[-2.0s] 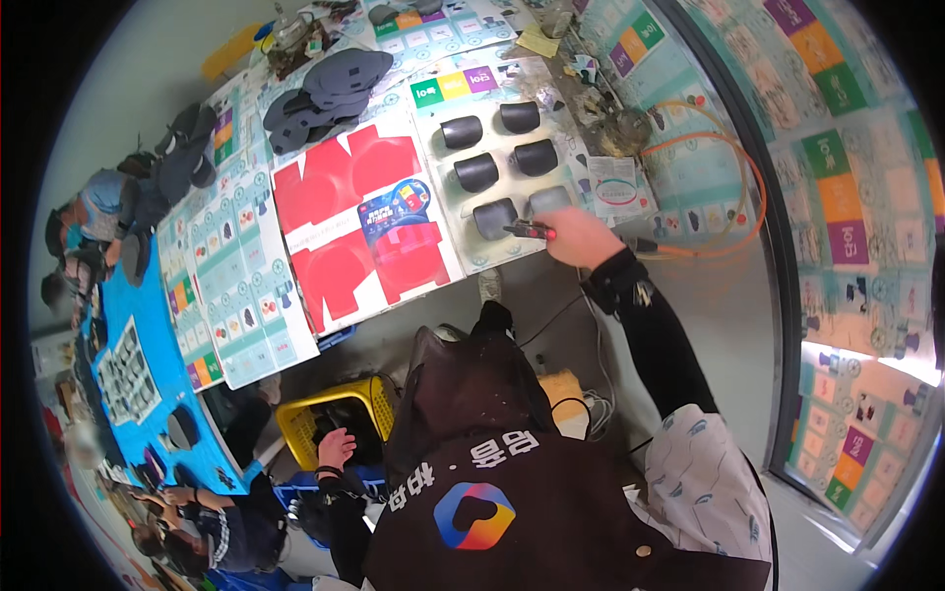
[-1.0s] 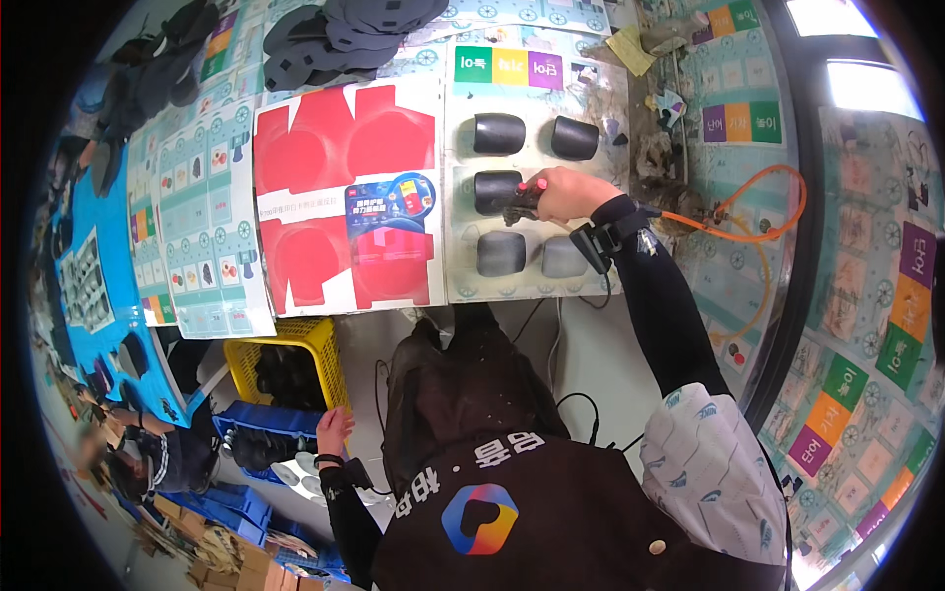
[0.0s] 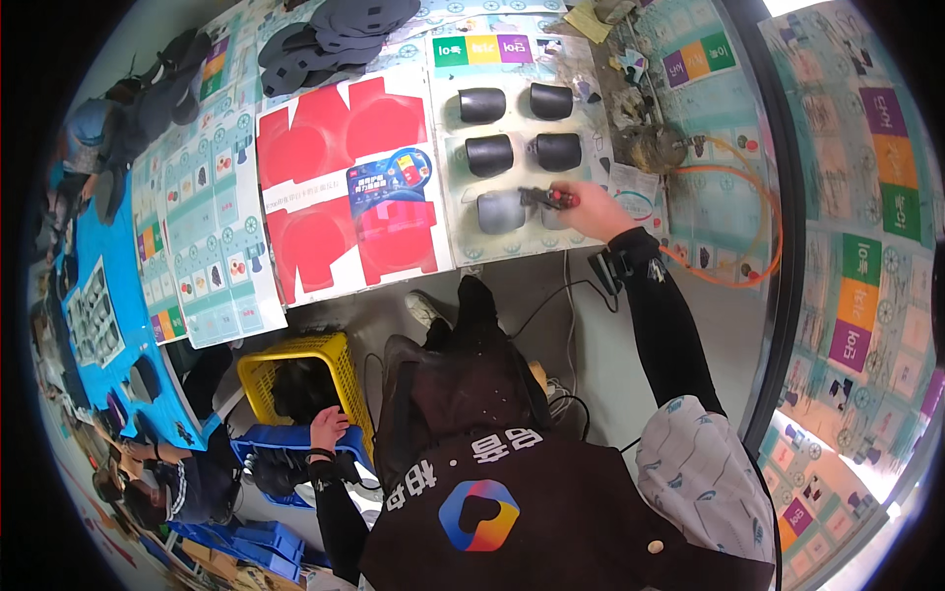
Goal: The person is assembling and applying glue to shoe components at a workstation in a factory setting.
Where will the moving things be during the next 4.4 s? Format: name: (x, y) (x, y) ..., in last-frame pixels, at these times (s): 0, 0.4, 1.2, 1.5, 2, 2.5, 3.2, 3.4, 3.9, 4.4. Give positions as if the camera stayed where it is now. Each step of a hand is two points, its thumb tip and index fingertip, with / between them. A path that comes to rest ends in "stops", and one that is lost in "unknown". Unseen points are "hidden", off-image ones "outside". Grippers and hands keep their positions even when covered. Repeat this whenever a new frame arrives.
glue spray gun with orange hose: (549, 198) (525, 205) (522, 167) (531, 165) (506, 145) (496, 120) (522, 124) (529, 116) (525, 131) (589, 164)
left hand: (335, 410)/(338, 407) (326, 404)/(331, 402) (341, 393)/(347, 395) (343, 390)/(348, 392) (347, 387)/(353, 389) (354, 410)/(360, 415) (343, 373)/(349, 378) (348, 368)/(354, 373) (374, 373)/(377, 375) (385, 372)/(389, 373)
right hand: (558, 216)/(546, 200) (549, 215)/(534, 202) (544, 173)/(526, 161) (553, 169)/(537, 159) (527, 138)/(506, 137) (518, 129)/(518, 127) (548, 128)/(544, 128) (546, 122)/(537, 116) (549, 142)/(533, 136) (607, 175)/(593, 162)

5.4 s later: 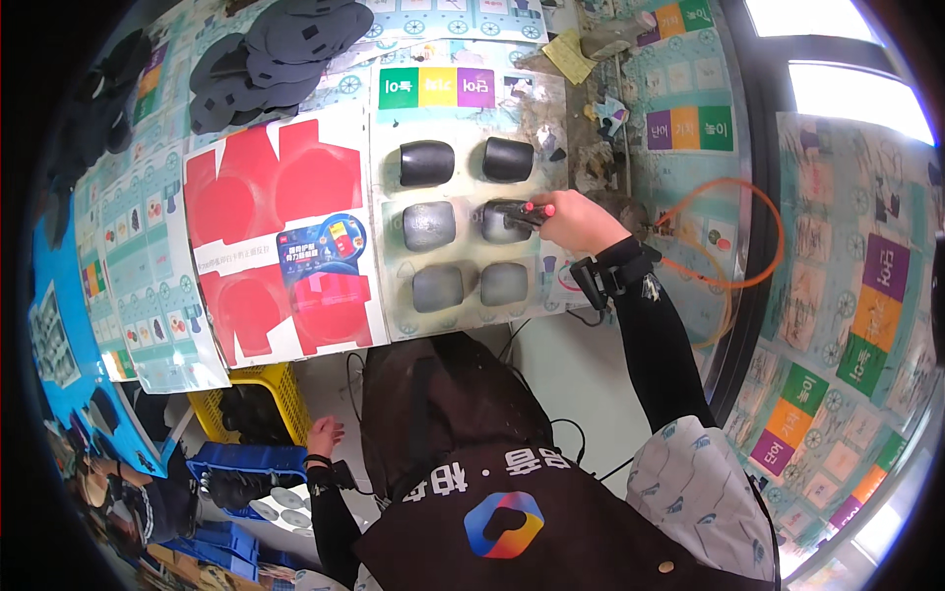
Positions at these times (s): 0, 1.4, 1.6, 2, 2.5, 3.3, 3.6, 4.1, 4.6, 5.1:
glue spray gun with orange hose: (527, 214) (556, 223) (553, 243) (527, 219) (538, 197) (525, 144) (523, 123) (551, 144) (553, 147) (538, 179)
left hand: (331, 416)/(334, 416) (330, 409)/(333, 408) (332, 412)/(336, 411) (336, 417)/(336, 410) (328, 405)/(330, 405) (325, 396)/(329, 398) (323, 395)/(328, 398) (322, 391)/(327, 394) (335, 399)/(339, 401) (345, 416)/(351, 414)
right hand: (547, 220)/(533, 214) (570, 235)/(559, 219) (566, 255)/(556, 238) (547, 229)/(531, 210) (555, 208)/(543, 192) (541, 156)/(534, 137) (537, 145)/(552, 143) (566, 163)/(570, 163) (563, 171)/(559, 146) (559, 183)/(551, 178)

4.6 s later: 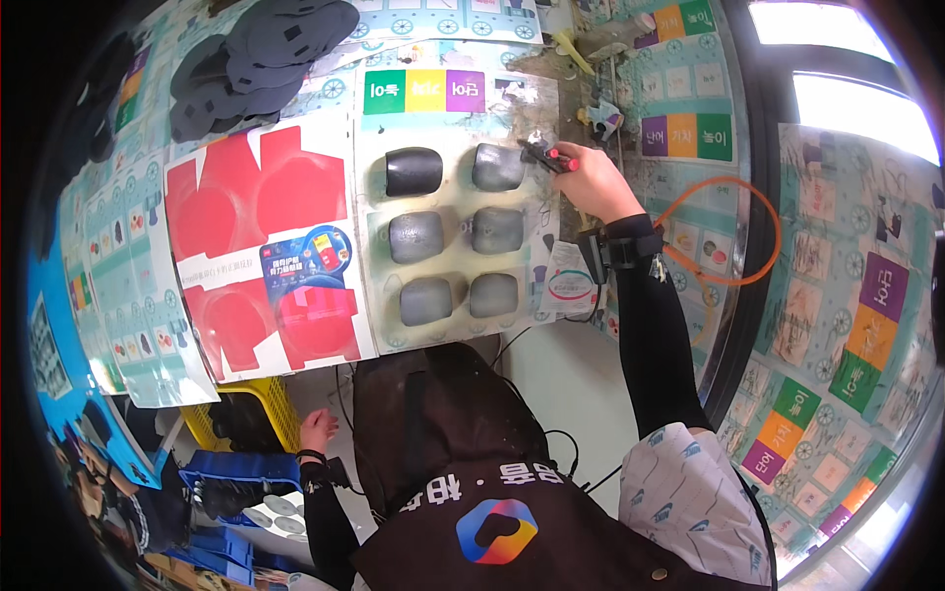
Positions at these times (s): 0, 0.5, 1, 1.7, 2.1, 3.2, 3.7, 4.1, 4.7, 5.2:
glue spray gun with orange hose: (546, 157) (531, 188) (437, 181) (436, 141) (432, 133) (448, 128) (462, 186) (461, 155) (589, 268) (582, 281)
left hand: (324, 409)/(329, 410) (335, 425)/(341, 423) (315, 429)/(322, 426) (296, 415)/(303, 415) (289, 408)/(297, 409) (309, 420)/(316, 418) (341, 435)/(346, 431) (338, 432)/(342, 428) (390, 320)/(326, 303) (445, 290)/(372, 268)
right hand: (556, 181)/(552, 155) (552, 195)/(544, 188) (453, 201)/(441, 176) (440, 153)/(439, 137) (441, 150)/(442, 132) (462, 140)/(454, 128) (484, 204)/(467, 182) (470, 189)/(471, 165) (577, 290)/(601, 274) (497, 307)/(542, 283)

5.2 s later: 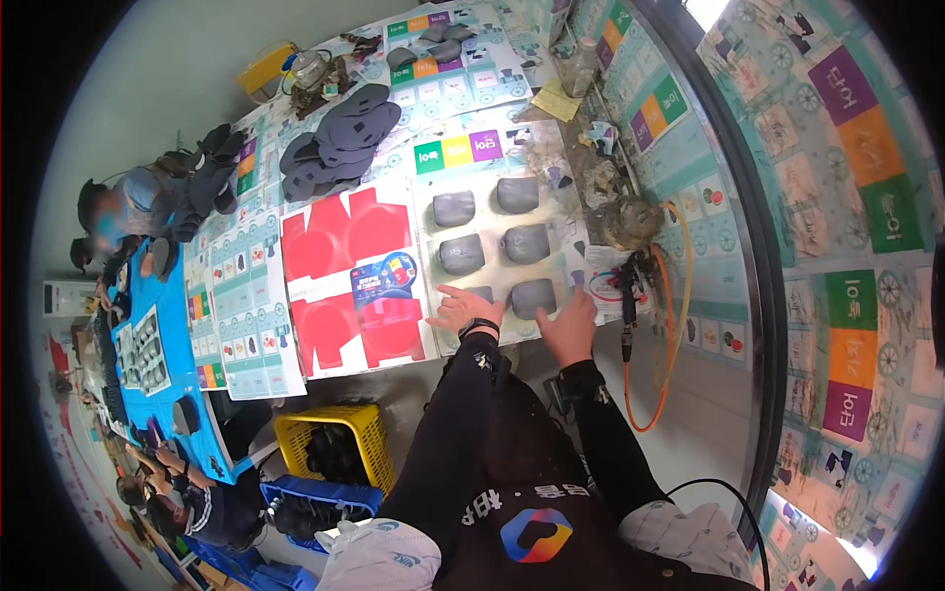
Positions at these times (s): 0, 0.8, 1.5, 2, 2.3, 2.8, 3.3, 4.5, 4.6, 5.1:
black shoe toe cap: (475, 297) (449, 313) (451, 324) (457, 308) (455, 305) (328, 322) (240, 274) (241, 248) stops
black shoe toe cap: (533, 298) (535, 298) (530, 297) (528, 298) (526, 297) (507, 296) (259, 266) (262, 238) stops
left hand: (500, 305)/(436, 286) (434, 297)/(412, 311) (445, 306)/(433, 330) (469, 295)/(427, 325) (474, 298)/(421, 314) (349, 341)/(296, 303) (243, 289)/(229, 251) (303, 298)/(284, 300) (354, 302)/(317, 294) (493, 261)/(426, 247)
right hand: (542, 311)/(580, 285) (527, 309)/(577, 284) (517, 305)/(564, 280) (507, 314)/(556, 280) (514, 313)/(559, 275) (503, 328)/(533, 263) (272, 272)/(250, 240) (437, 302)/(483, 270) (498, 301)/(554, 275) (508, 252)/(562, 221)

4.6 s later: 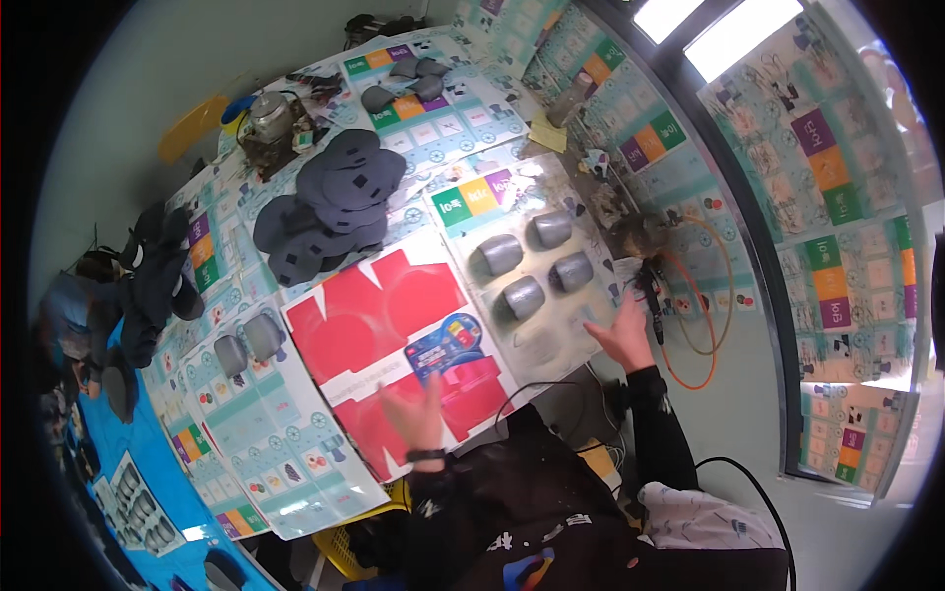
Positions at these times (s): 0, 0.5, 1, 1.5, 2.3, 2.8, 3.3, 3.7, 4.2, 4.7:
black shoe toe cap: (521, 297) (524, 294) (495, 297) (231, 420) (207, 381) stops
black shoe toe cap: (571, 270) (569, 270) (603, 257) (336, 419) (289, 384) stops
black shoe toe cap: (499, 254) (499, 254) (499, 254) (499, 254) (499, 254) (499, 254) (499, 254) (484, 273) (325, 447) (238, 423)
black shoe toe cap: (551, 229) (551, 229) (551, 229) (551, 229) (551, 229) (551, 229) (552, 225) (544, 234) (405, 365) (255, 406)
left hand: (434, 378)/(376, 382) (548, 295)/(485, 297) (508, 308)/(444, 298) (239, 436)/(202, 403) (232, 391)/(191, 391) (321, 430)/(308, 422) (518, 256)/(451, 258) (508, 250)/(464, 252) (352, 451)/(285, 448) (246, 440)/(214, 404)
right hand: (584, 329)/(622, 294) (556, 283)/(596, 245) (591, 277)/(625, 237) (357, 434)/(320, 382) (303, 397)/(273, 364) (629, 354)/(666, 325) (537, 234)/(585, 205) (536, 239)/(561, 210) (418, 390)/(400, 332) (270, 411)/(229, 385)

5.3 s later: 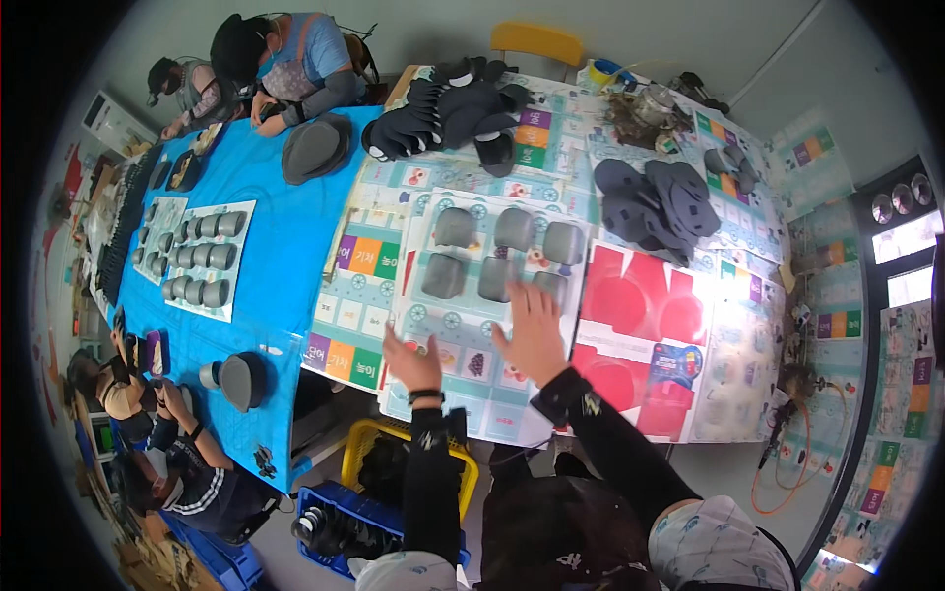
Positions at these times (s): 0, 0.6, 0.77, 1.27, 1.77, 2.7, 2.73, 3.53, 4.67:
stack of black toe caps: hidden hidden hidden hidden (416, 446) (442, 449) (443, 447) (435, 477) (465, 493)
left hand: (432, 337)/(388, 323) (442, 534)/(462, 538) (460, 547)/(477, 544) (458, 501)/(456, 503) (420, 453)/(431, 454) (439, 442)/(426, 444) (438, 443)/(425, 442) (423, 481)/(432, 474) (434, 486)/(436, 488)
right hand: (498, 327)/(512, 283) (510, 510)/(520, 510) (499, 522)/(503, 519) (470, 513)/(471, 510) (447, 463)/(447, 460) (444, 455)/(445, 445) (444, 455)/(445, 445) (437, 480)/(432, 472) (474, 487)/(462, 482)

